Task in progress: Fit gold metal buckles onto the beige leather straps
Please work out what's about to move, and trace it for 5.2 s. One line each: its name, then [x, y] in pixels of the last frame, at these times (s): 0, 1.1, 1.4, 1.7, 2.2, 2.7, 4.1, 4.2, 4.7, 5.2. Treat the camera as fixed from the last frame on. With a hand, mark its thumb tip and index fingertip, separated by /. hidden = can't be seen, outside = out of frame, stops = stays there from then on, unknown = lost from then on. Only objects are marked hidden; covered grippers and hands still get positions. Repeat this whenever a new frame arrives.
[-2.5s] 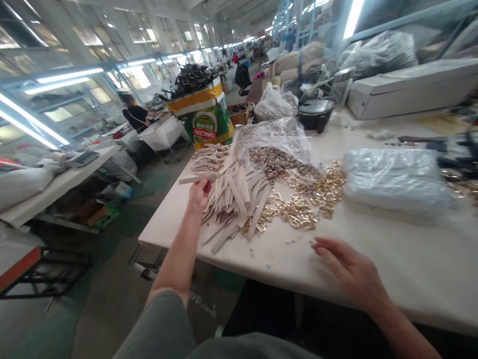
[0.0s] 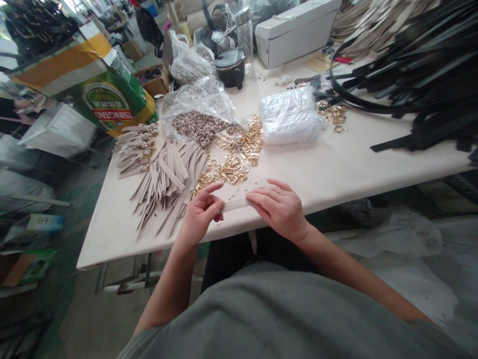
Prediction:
beige leather strap: [238, 203] [243, 210] [247, 210] [251, 204] [254, 203] [258, 203] [279, 185] [266, 189] [259, 200] [260, 201]
small beige keeper loop: hidden hidden hidden hidden hidden hidden [217, 176] [225, 190] [234, 196] [236, 196]
left hand: [224, 202]/[222, 185] [235, 203]/[239, 206] [242, 212]/[246, 210] [229, 210]/[229, 211] [238, 201]/[242, 210] [246, 200]/[249, 206] [217, 178]/[214, 174] [225, 190]/[222, 187] [238, 197]/[233, 187] [233, 195]/[232, 189]
right hand: [252, 200]/[244, 199] [247, 210]/[251, 215] [248, 210]/[253, 216] [253, 204]/[256, 209] [249, 205]/[246, 199] [252, 202]/[252, 204] [275, 184]/[277, 188] [263, 188]/[264, 192] [247, 198]/[248, 203] [248, 199]/[249, 205]

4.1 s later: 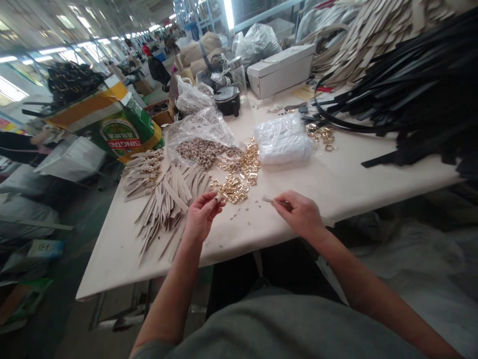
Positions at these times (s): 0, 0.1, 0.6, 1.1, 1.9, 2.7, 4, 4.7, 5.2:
beige leather strap: [279, 203] [266, 208] [260, 220] [261, 220] [260, 227] [258, 224] [276, 191] [255, 205] [261, 206]
small beige keeper loop: [219, 197] [227, 210] [236, 216] [238, 216] [245, 227] [246, 223] hidden hidden hidden
gold metal buckle: hidden hidden hidden hidden hidden hidden [254, 177] [241, 200] [248, 208]
left hand: [219, 199]/[216, 195] [227, 210]/[224, 207] [239, 218]/[234, 207] [235, 216]/[234, 209] [244, 228]/[243, 223] [247, 225]/[241, 217] [254, 183]/[257, 182] [244, 201]/[237, 189] [248, 212]/[245, 203]
right hand: [275, 202]/[277, 207] [264, 207]/[265, 211] [248, 217]/[250, 223] [249, 219]/[251, 225] [254, 228]/[251, 229] [252, 222]/[251, 226] [277, 193]/[278, 200] [249, 208]/[252, 209] [253, 210]/[256, 214]

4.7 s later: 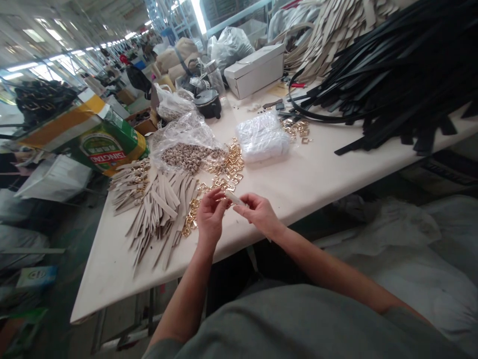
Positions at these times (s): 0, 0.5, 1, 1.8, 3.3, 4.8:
beige leather strap: [239, 202] [244, 202] [245, 207] [261, 212] [243, 209] [234, 208]
gold metal buckle: [226, 199] [232, 207] [235, 209] [231, 208] [236, 206] [228, 206]
left hand: [228, 200]/[220, 189] [232, 210]/[229, 201] [234, 211]/[232, 209] [227, 206]/[224, 203] [236, 207]/[236, 203] [228, 205]/[222, 203]
right hand: [232, 206]/[237, 206] [236, 208]/[240, 211] [241, 208]/[240, 210] [247, 197]/[245, 212] [240, 212]/[237, 213] [244, 215]/[244, 219]

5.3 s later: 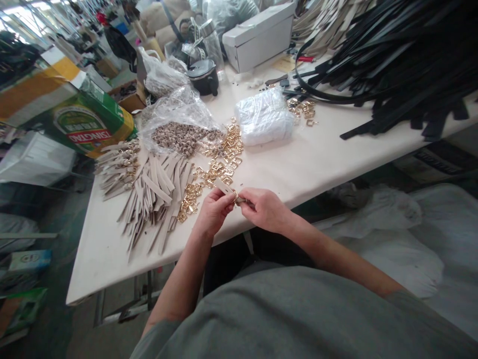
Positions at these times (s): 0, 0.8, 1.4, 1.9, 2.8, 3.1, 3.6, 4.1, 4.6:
beige leather strap: [233, 194] [231, 194] [231, 197] [229, 197] [232, 200] [234, 202] [229, 210] [231, 209] [236, 213]
gold metal buckle: [236, 197] [237, 195] [237, 197] [235, 197] [239, 199] [241, 199] [237, 208] [235, 203] [238, 207]
left hand: [236, 195]/[232, 192] [236, 196]/[232, 193] [229, 196]/[232, 195] [233, 198]/[230, 196] [235, 201]/[229, 200] [220, 204]/[234, 201] [236, 219]/[237, 204] [230, 208]/[230, 197] [238, 211]/[231, 209]
right hand: [243, 204]/[243, 209] [237, 201]/[244, 208] [236, 202]/[239, 207] [236, 204]/[244, 211] [239, 204]/[247, 212] [239, 203]/[245, 212] [238, 212]/[247, 221] [235, 208]/[242, 215] [240, 208]/[250, 212]

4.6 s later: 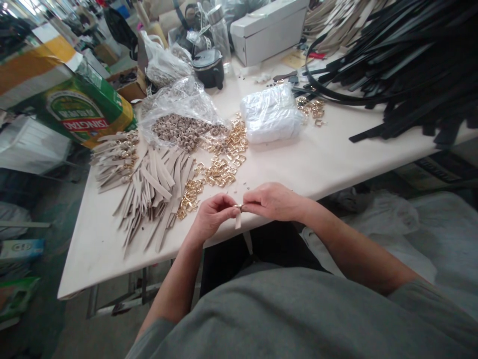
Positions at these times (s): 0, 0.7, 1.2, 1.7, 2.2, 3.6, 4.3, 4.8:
beige leather strap: [239, 213] [249, 180] [248, 161] [251, 156] [246, 158] [247, 161] [239, 162] [238, 172]
small beige keeper loop: hidden [248, 180] [248, 170] [252, 163] [249, 164] [248, 163] [242, 168] [239, 175]
gold metal buckle: [240, 206] [241, 198] [245, 191] hidden hidden hidden hidden hidden
gold metal ring: hidden hidden hidden hidden [211, 157] [231, 168] [240, 177] [242, 184]
left hand: [241, 211]/[234, 208] [239, 195]/[237, 196] [252, 196]/[249, 196] [215, 160]/[213, 158] [209, 158]/[211, 157] [232, 164]/[227, 168] [241, 179]/[236, 176] [242, 186]/[239, 183]
right hand: [243, 208]/[253, 212] [240, 202]/[242, 198] [244, 185]/[243, 190] [251, 178]/[251, 184] [250, 180]/[252, 188] [251, 179]/[252, 187] [247, 182]/[250, 190] [244, 189]/[251, 197]

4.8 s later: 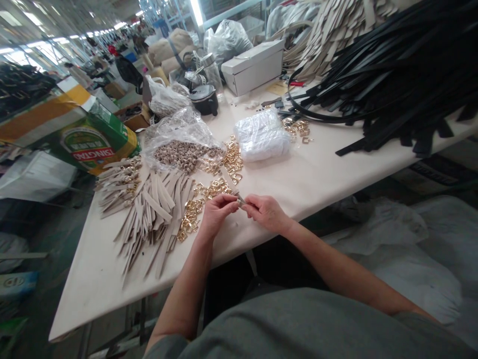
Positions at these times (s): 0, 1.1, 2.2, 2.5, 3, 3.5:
beige leather strap: [235, 190] [226, 190] [227, 194] [225, 191] [220, 195] [230, 194]
left hand: [240, 204]/[237, 200] [229, 194]/[230, 196] [243, 202]/[241, 201] [246, 206]/[243, 202] [239, 202]/[236, 199] [245, 202]/[246, 201]

